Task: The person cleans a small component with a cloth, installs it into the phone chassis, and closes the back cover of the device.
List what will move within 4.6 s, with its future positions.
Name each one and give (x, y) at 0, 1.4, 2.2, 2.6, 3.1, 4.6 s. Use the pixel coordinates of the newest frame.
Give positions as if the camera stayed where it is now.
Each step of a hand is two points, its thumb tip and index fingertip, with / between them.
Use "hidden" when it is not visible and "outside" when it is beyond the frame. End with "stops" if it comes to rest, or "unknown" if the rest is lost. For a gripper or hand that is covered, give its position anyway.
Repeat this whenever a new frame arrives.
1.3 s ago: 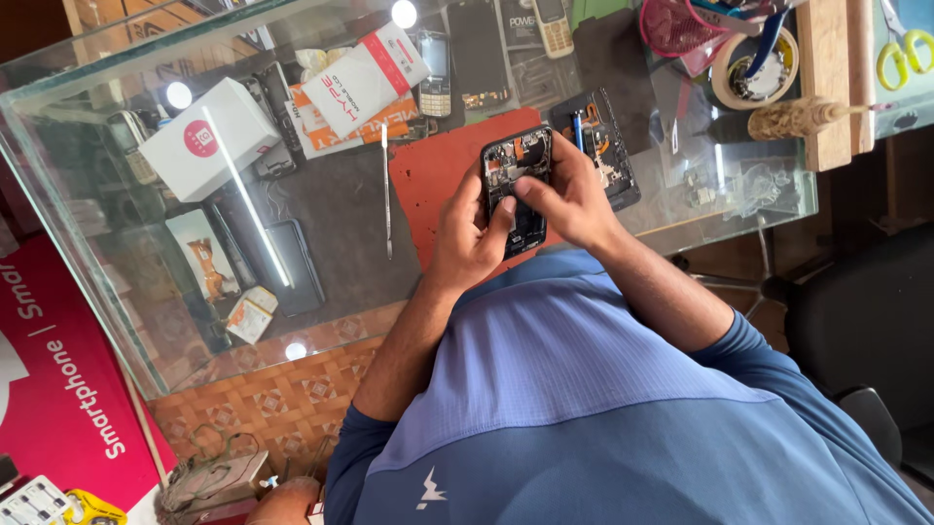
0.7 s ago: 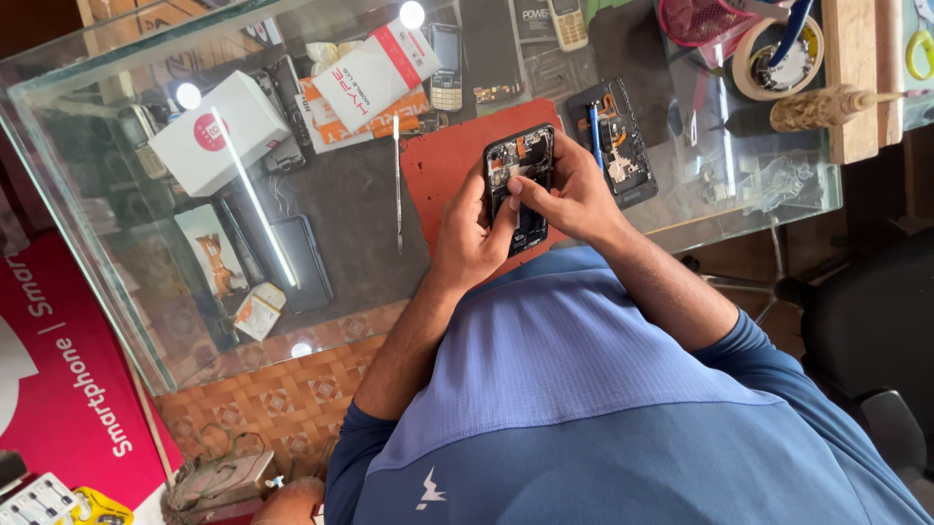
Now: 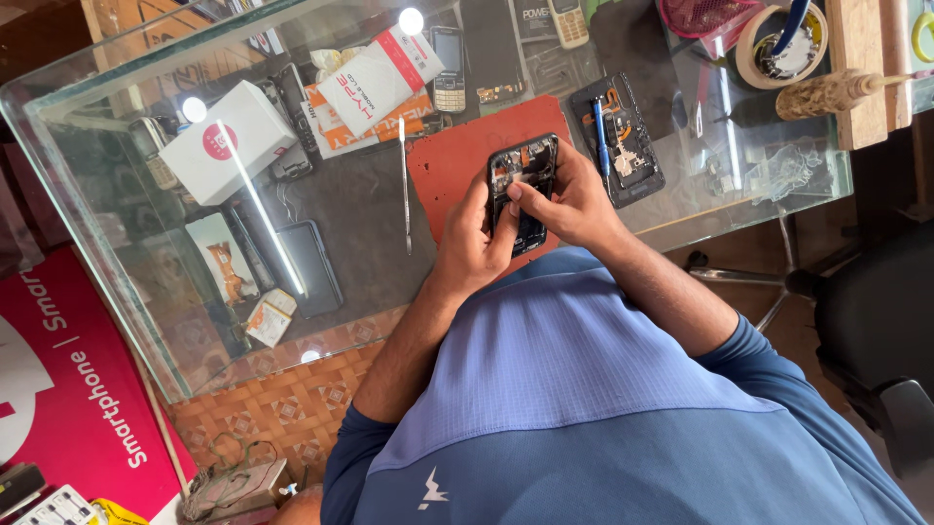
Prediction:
opened black smartphone chassis: (521, 194) (498, 237) (569, 179) (573, 185) (553, 200) (638, 81)
left hand: (514, 201)/(513, 166) (492, 245)/(489, 223) (568, 173)/(567, 171) (574, 181)/(570, 173) (551, 196)/(549, 189) (634, 79)/(631, 55)
right hand: (514, 189)/(519, 163) (494, 231)/(497, 220) (587, 173)/(581, 160) (586, 177)/(582, 167) (568, 191)/(560, 182) (647, 72)/(647, 59)

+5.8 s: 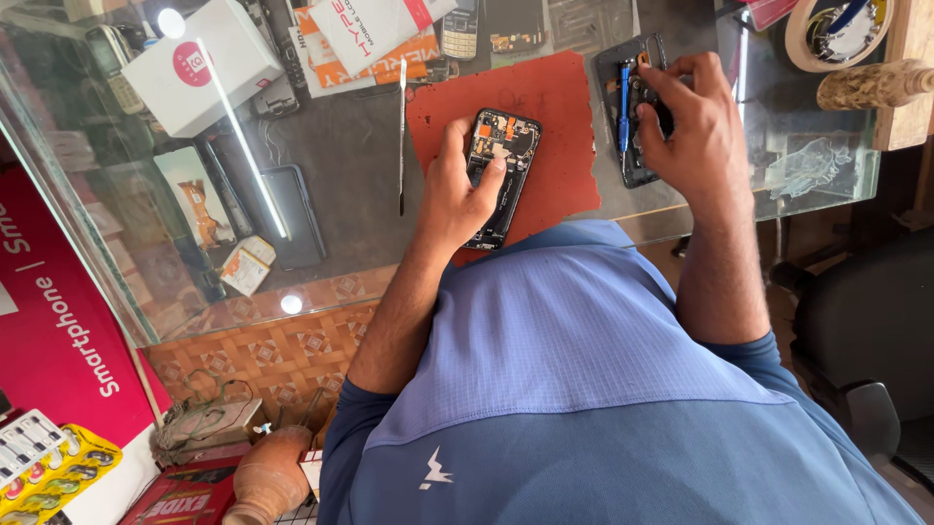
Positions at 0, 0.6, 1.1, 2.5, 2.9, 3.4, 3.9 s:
opened black smartphone chassis: (498, 178) (473, 229) (501, 206) (507, 197) (578, 172) (590, 209) (531, 222)
small black camera module: hidden (631, 150) (568, 170) (569, 160) (614, 148) (606, 188) (579, 203)
left hand: (495, 162)/(479, 127) (473, 190)/(473, 170) (489, 172)/(496, 137) (492, 163)/(491, 125) (561, 154)/(550, 107) (598, 200)/(565, 160) (584, 216)/(583, 193)
right hand: (648, 117)/(647, 79) (626, 143)/(637, 137) (584, 156)/(580, 132) (579, 139)/(573, 138) (621, 135)/(627, 123) (619, 175)/(625, 169) (589, 205)/(593, 195)

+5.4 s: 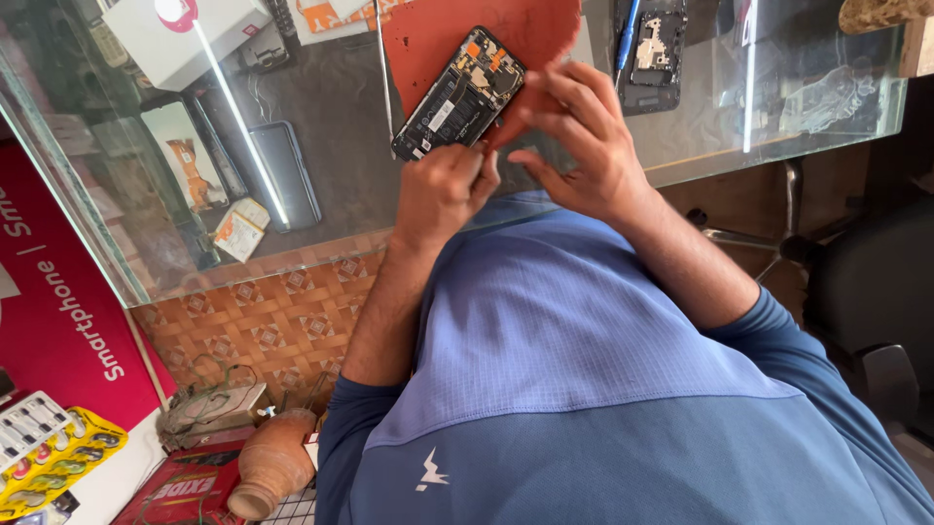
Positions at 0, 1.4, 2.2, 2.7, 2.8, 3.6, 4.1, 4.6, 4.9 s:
small black camera module: hidden hidden hidden hidden hidden hidden (500, 125) (484, 121) (473, 119)
light green cleaning cloth: hidden (574, 99) (596, 77) (715, 73) (705, 81) (758, 232) (563, 144) (526, 139) (544, 114)
red rubber work mat: (482, 66) (462, 65) (475, 48) (475, 37) (473, 38) outside stops
left hand: (494, 151)/(480, 155) (471, 152)/(461, 164) (492, 142)/(480, 146) (498, 141)/(482, 141) (499, 147)/(481, 140) (530, 179)/(494, 136) (547, 160)/(539, 116) (529, 126)/(510, 99) (528, 96)/(515, 96)
right hand: (523, 155)/(532, 113) (613, 50)/(622, 32) (594, 121)/(602, 96) (757, 43)/(734, 22) (753, 53)/(734, 27) (745, 193)/(754, 193) (591, 115)/(588, 120) (556, 83)/(560, 80) (565, 57)/(557, 49)

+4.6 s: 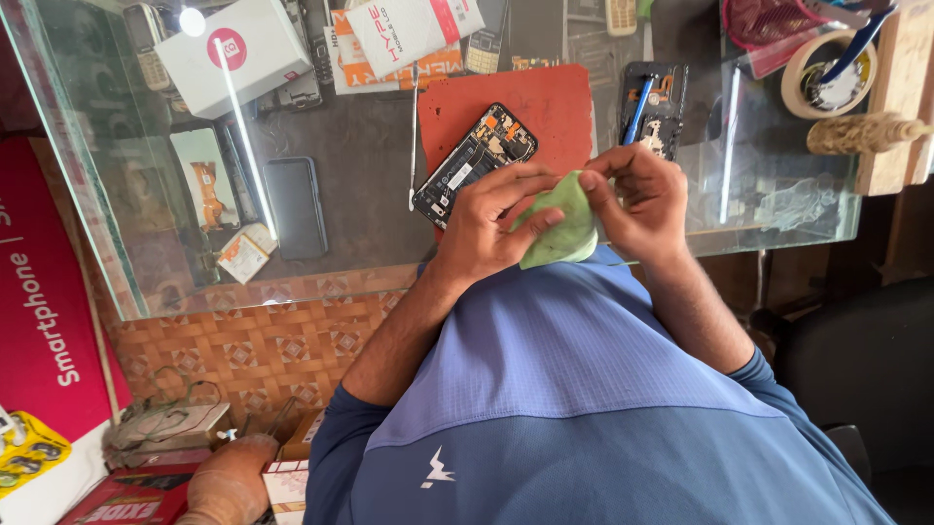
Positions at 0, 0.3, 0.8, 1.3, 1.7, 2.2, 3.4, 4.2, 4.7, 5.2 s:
small black camera module: (520, 198) (512, 196) (500, 165) (519, 166) (535, 172) (528, 173) hidden hidden hidden hidden
light green cleaning cloth: (562, 223) (576, 203) (570, 199) (579, 166) (579, 157) (577, 173) (612, 147) (635, 141) (653, 147) (639, 135)
left hand: (564, 212)/(550, 188) (562, 185)/(550, 182) (540, 157)/(546, 131) (568, 159)/(574, 144) (586, 171)/(568, 114) (575, 156)/(569, 152) (585, 121)/(578, 120) (586, 122)/(590, 133) (586, 126)/(591, 138) (569, 110)/(582, 121)
right hand: (585, 176)/(587, 173) (594, 157)/(587, 149) (602, 190)/(600, 192) (636, 131)/(637, 134) (589, 145)/(576, 122) (587, 156)/(586, 122) (596, 134)/(608, 121) (605, 137)/(609, 107) (612, 145)/(620, 137) (602, 131)/(613, 121)

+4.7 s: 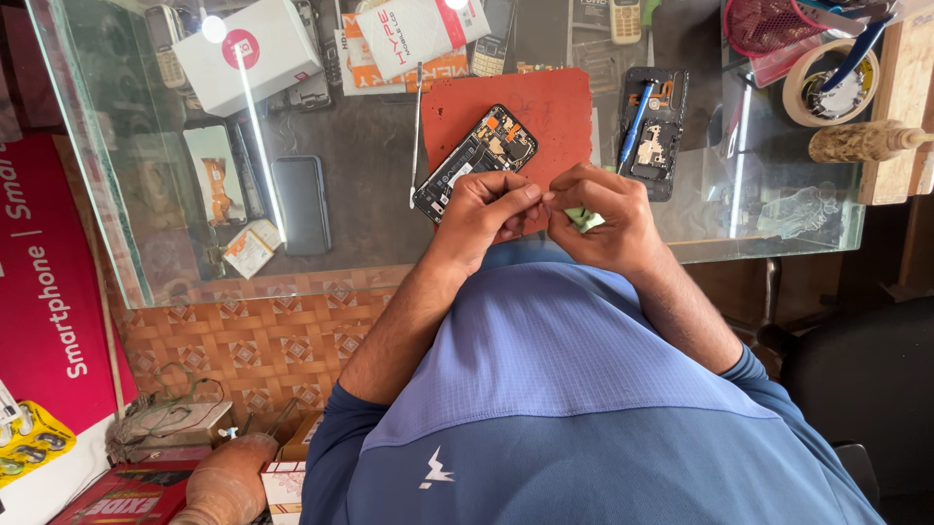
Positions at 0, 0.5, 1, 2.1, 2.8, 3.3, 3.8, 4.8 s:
small black camera module: hidden hidden (513, 193) (535, 180) (551, 164) (553, 164) (545, 155) (535, 163)
light green cleaning cloth: (582, 217) (572, 204) (562, 201) (588, 185) (597, 184) (594, 183) (590, 171) (584, 181)
left hand: (533, 188)/(539, 198) (518, 174)/(532, 182) (515, 211)/(504, 135) (520, 191)/(535, 179) (539, 184)/(541, 167) (548, 182)/(542, 161) (536, 174)/(533, 161) (528, 177)/(523, 169)
right hand: (554, 207)/(559, 203) (547, 194)/(555, 187) (529, 199)/(535, 187) (552, 174)/(563, 165) (565, 166)/(577, 158) (566, 171)/(568, 166) (555, 164)/(563, 148) (563, 173)/(565, 163)

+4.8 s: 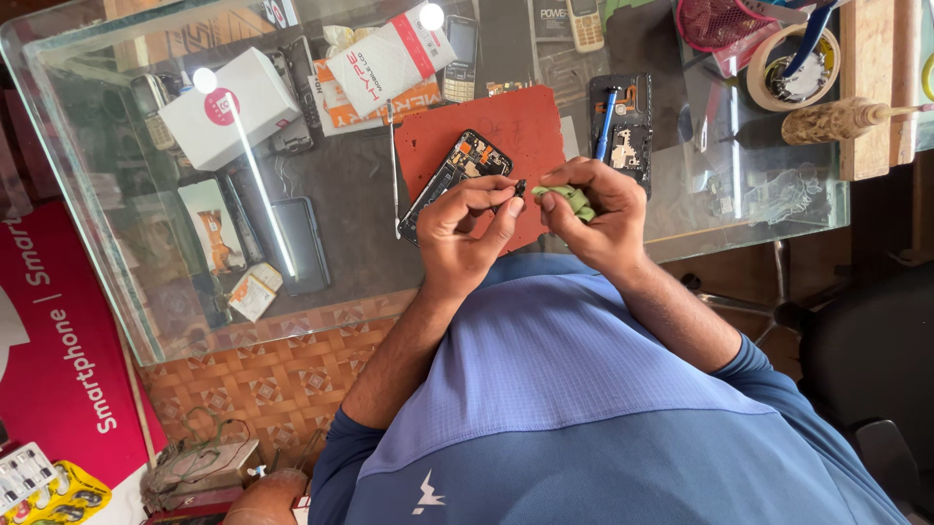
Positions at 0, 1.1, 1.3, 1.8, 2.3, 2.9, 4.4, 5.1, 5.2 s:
small black camera module: (520, 188) (516, 202) (503, 197) (517, 213) (516, 216) (507, 214) (528, 217) (545, 216) (544, 216)
light green cleaning cloth: (569, 200) (562, 215) (567, 228) (558, 232) (552, 257) (544, 232) (564, 234) (581, 235) (581, 233)
left hand: (514, 202)/(508, 196) (499, 211)/(504, 200) (490, 210)/(494, 201) (511, 231)/(508, 214) (511, 228)/(499, 219) (508, 230)/(500, 220) (521, 231)/(515, 223) (540, 230)/(536, 220) (538, 229)/(532, 221)
right hand: (547, 194)/(549, 185) (533, 215)/(543, 194) (537, 216)/(551, 206) (532, 215)/(544, 210) (538, 211)/(532, 217) (517, 214)/(534, 210) (540, 218)/(554, 216) (552, 217)/(568, 215) (551, 217)/(570, 213)

